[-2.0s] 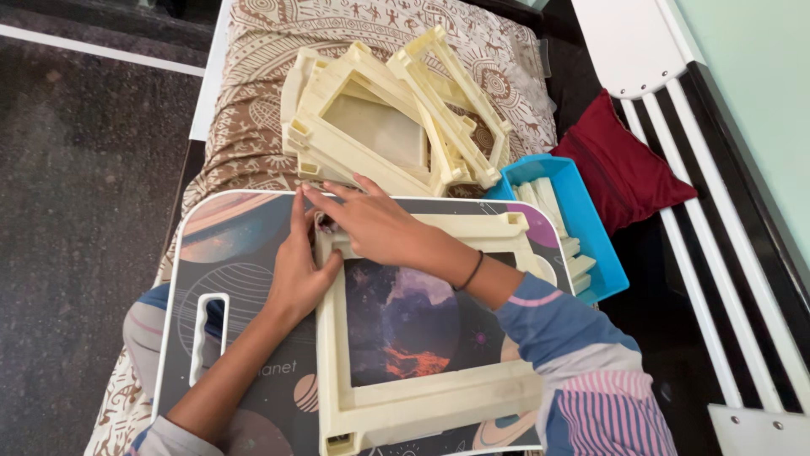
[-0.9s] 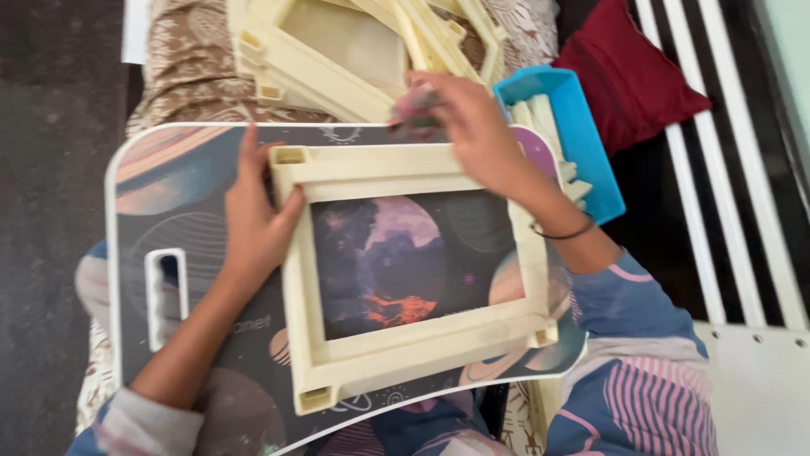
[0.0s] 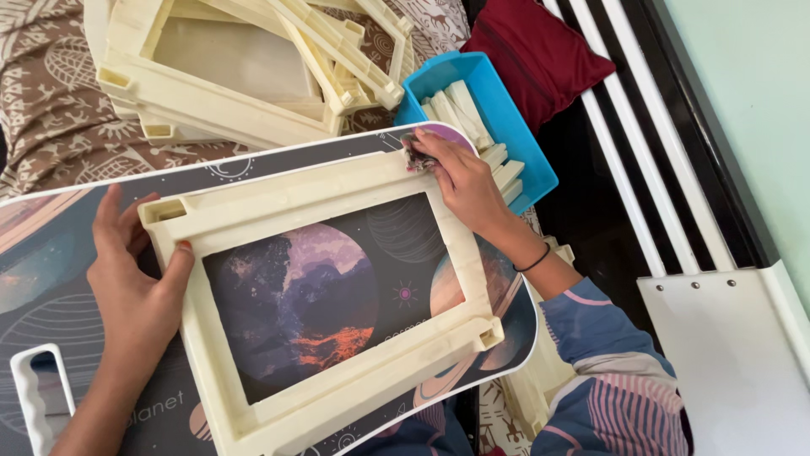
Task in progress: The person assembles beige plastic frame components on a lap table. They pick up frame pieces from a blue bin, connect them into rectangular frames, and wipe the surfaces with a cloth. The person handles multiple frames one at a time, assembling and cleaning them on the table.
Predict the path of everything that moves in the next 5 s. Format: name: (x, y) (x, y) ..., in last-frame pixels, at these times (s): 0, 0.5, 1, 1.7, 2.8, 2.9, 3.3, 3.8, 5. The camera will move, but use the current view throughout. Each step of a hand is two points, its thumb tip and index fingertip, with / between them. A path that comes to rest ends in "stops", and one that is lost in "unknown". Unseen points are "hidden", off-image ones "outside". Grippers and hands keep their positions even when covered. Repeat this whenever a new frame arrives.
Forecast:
beige rectangular plastic frame: (332, 298) (331, 300) (333, 310) (335, 306) (337, 284) (334, 284) (340, 290) (349, 291) (323, 298)
small patterned cloth: (418, 153) (421, 158) (413, 163) (403, 158) (213, 397) outside outside outside outside
left hand: (184, 242)/(112, 186) (188, 247)/(120, 190) (182, 253)/(119, 194) (181, 260)/(128, 210) (173, 240)/(124, 194) (168, 240)/(115, 194) (177, 248)/(125, 200) (187, 252)/(138, 204) (225, 321)/(217, 277)
right hand: (437, 166)/(420, 130) (437, 164)/(418, 152) (436, 170)/(407, 153) (410, 175)/(400, 152) (261, 401)/(231, 388) outside outside outside outside

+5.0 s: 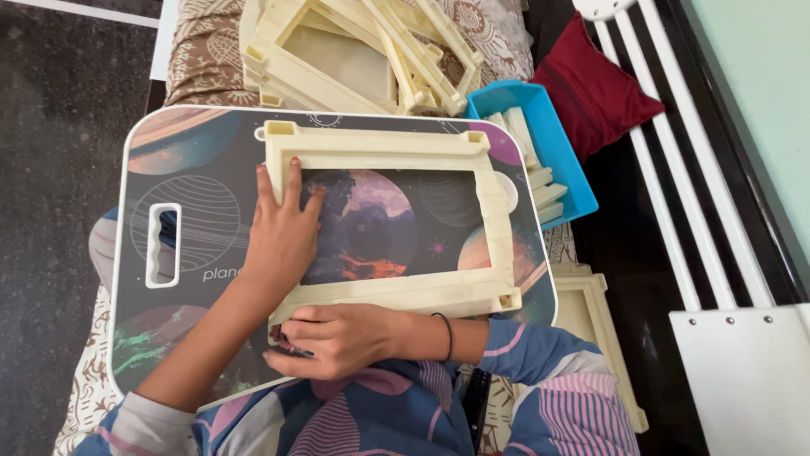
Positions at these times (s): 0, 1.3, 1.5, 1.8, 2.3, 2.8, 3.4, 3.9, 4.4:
beige rectangular plastic frame: (390, 228) (382, 229) (388, 228) (387, 232) (391, 233) (402, 237) (401, 225) (403, 220) (412, 237)
small patterned cloth: (283, 339) (506, 306) (523, 298) (508, 307) (539, 275) (445, 138) (362, 142) (317, 145) (317, 148)
left hand: (314, 227)/(319, 190) (297, 225)/(316, 194) (299, 227)/(322, 196) (301, 230)/(323, 199) (302, 233)/(319, 202) (309, 201)/(279, 160) (316, 193)/(281, 144) (315, 191)/(289, 146) (322, 199)/(291, 157)
right hand: (297, 353)/(270, 351) (527, 321)/(505, 286) (527, 327)/(496, 283) (532, 323)/(503, 289) (563, 283)/(553, 266) (465, 135)/(454, 120) (372, 148)/(366, 123) (305, 168)/(319, 126) (333, 190)/(308, 158)

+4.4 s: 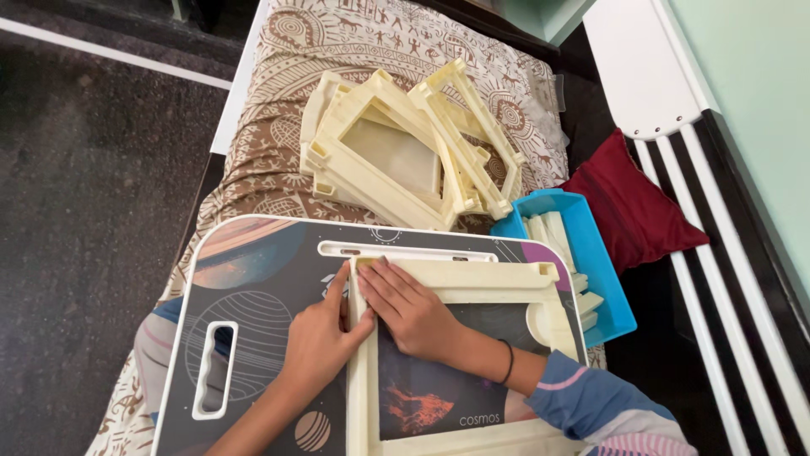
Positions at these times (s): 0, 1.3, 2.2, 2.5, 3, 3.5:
beige rectangular plastic frame: (462, 370) (466, 370) (463, 339) (458, 345) (457, 341) (453, 336)
small patterned cloth: (375, 265) (552, 266) (342, 286) (327, 377) outside (399, 265)
left hand: (371, 314)/(342, 263) (370, 327)/(341, 259) (306, 245)/(331, 238) (329, 252)/(333, 241) (357, 278)/(341, 240) (342, 268)/(336, 246)
right hand: (385, 310)/(365, 277) (562, 277)/(561, 260) (361, 292)/(337, 279) (352, 369)/(323, 365) outside (410, 280)/(403, 267)

